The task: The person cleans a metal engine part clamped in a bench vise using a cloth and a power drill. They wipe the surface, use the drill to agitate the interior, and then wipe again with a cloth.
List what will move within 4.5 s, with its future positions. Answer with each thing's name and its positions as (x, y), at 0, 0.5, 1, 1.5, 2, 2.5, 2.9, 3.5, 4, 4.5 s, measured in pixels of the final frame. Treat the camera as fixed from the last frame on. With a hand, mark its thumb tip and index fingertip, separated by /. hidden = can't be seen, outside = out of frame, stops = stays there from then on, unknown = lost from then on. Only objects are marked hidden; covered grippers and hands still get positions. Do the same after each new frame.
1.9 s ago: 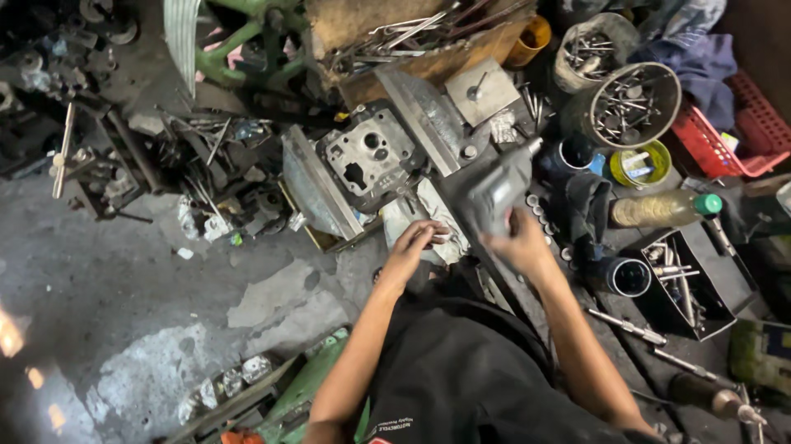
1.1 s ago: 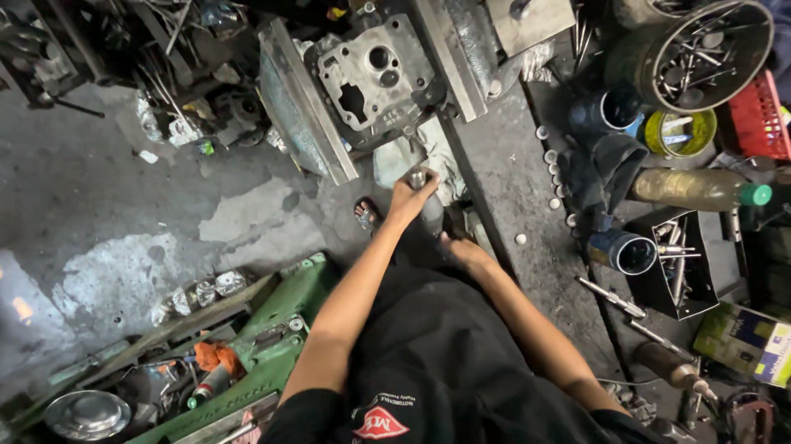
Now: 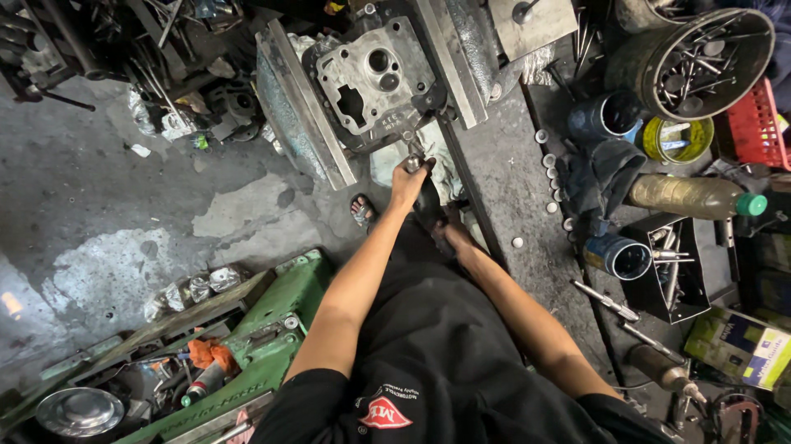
grey corded power drill: (428, 201) (429, 201) (428, 210) (426, 216) (427, 218) (426, 222) (422, 237) (422, 255) stops
left hand: (434, 156)/(429, 162) (438, 157)/(432, 155) (438, 167)/(428, 172) (434, 173)/(429, 174) (437, 173)/(428, 180) (436, 181)/(428, 184) (430, 193)/(427, 198) (428, 214)/(423, 221) (433, 222)/(429, 228) (429, 216)/(424, 211)
right hand: (427, 216)/(439, 189) (432, 217)/(434, 207) (426, 231)/(426, 227) (423, 241)/(424, 232) (425, 242)/(424, 232) (411, 234)/(421, 225) (407, 245)/(423, 254) (425, 268)/(422, 268) (423, 276)/(426, 278) (449, 252)/(446, 262)

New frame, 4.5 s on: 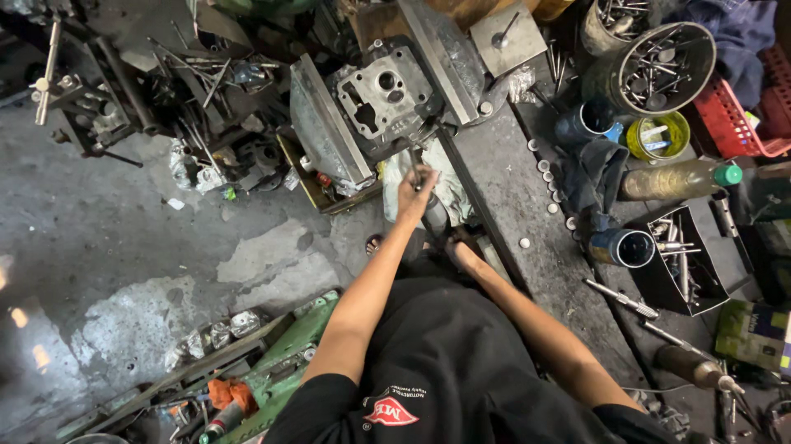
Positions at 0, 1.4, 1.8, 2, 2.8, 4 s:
grey corded power drill: (435, 216) (441, 251) (456, 265) (458, 264) (463, 258) (462, 249)
left hand: (438, 169)/(433, 169) (457, 236)/(439, 215) (465, 242)/(452, 231) (468, 239)/(450, 220) (425, 171)/(449, 167) (427, 173)/(446, 165)
right hand: (459, 213)/(457, 222) (441, 261)/(438, 256) (465, 283)/(460, 293) (459, 283)/(463, 292) (468, 281)/(474, 292) (472, 274)/(471, 287)

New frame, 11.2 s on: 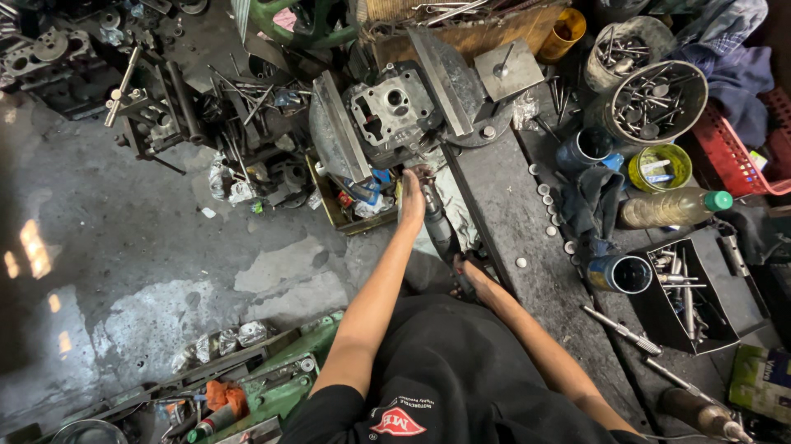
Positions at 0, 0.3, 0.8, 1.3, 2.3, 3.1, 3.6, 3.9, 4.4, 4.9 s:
grey corded power drill: (440, 233) (440, 233) (440, 234) (440, 234) (440, 235) (433, 248) (419, 261) (416, 267) stops
long thin metal reamer bit: (423, 171) (423, 171) (423, 171) (423, 170) (417, 175) (381, 192) (345, 215) (334, 228) (325, 230) (288, 235)
left hand: (405, 165)/(429, 166) (406, 166)/(430, 168) (406, 165)/(430, 166) (407, 164)/(430, 166) (411, 157)/(422, 155) (380, 170)/(390, 174) (341, 193)/(349, 198) (327, 208)/(339, 215) (336, 222)/(356, 236) (313, 218)/(333, 237)
right hand: (450, 248)/(447, 272) (449, 250)/(448, 272) (449, 252)/(452, 268) (451, 248)/(452, 268) (445, 246)/(445, 268) (446, 244)/(434, 265) (415, 270)/(421, 285) (411, 279)/(417, 290) (406, 285)/(410, 281) (421, 300)/(417, 280)

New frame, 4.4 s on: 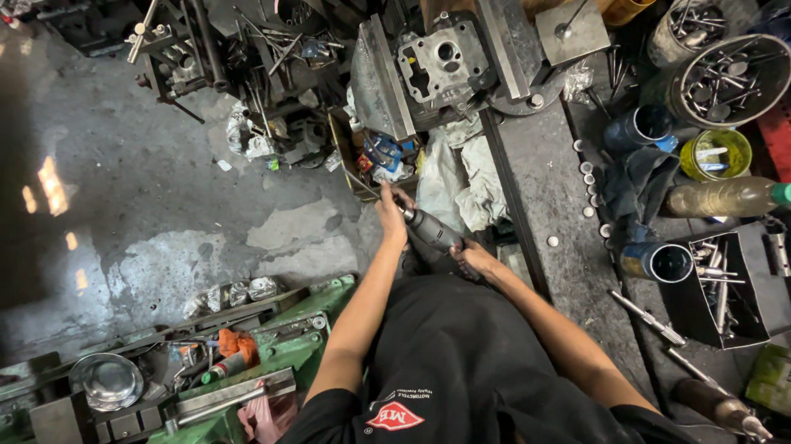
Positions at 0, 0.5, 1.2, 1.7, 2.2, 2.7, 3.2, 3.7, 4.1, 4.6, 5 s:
grey corded power drill: (435, 236) (439, 239) (550, 157) (560, 146) stops
long thin metal reamer bit: (366, 186) (333, 186) (410, 190) (426, 177) (445, 127) (440, 116) (449, 99) (449, 98) hidden hidden hidden
left hand: (380, 178)/(400, 195) (360, 171)/(379, 193) (398, 211)/(410, 222) (415, 194)/(419, 191) (394, 166)/(402, 152) (423, 85)/outside (455, 29)/outside (453, 24)/outside (450, 24)/outside (448, 28)/outside (455, 14)/outside
right hand: (445, 251)/(447, 247) (460, 267)/(455, 246) (543, 185)/(538, 190) (521, 153)/(535, 143) (448, 128)/(438, 126) (434, 87)/(430, 82) (453, 71)/(451, 68) (453, 76)/(450, 80) (452, 76)/(448, 75) (443, 83)/(450, 82) (451, 74)/(449, 72)

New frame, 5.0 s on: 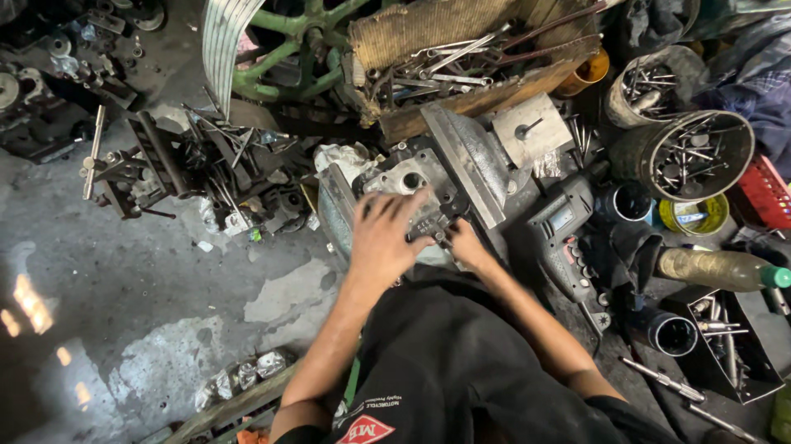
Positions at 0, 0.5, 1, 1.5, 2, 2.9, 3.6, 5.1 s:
left hand: (441, 248)/(432, 189) (422, 220)/(423, 220) (417, 224)/(427, 229) (415, 218)/(426, 224) (422, 223)/(431, 227) (422, 224)/(432, 223) (421, 230)/(429, 231) (426, 233)/(439, 234)
right hand: (436, 224)/(433, 218) (427, 212)/(417, 218) (422, 211)/(411, 217) (424, 216)/(413, 221) (426, 206)/(413, 212) (426, 202)/(410, 206) (434, 215)/(419, 218) (435, 215)/(421, 218)

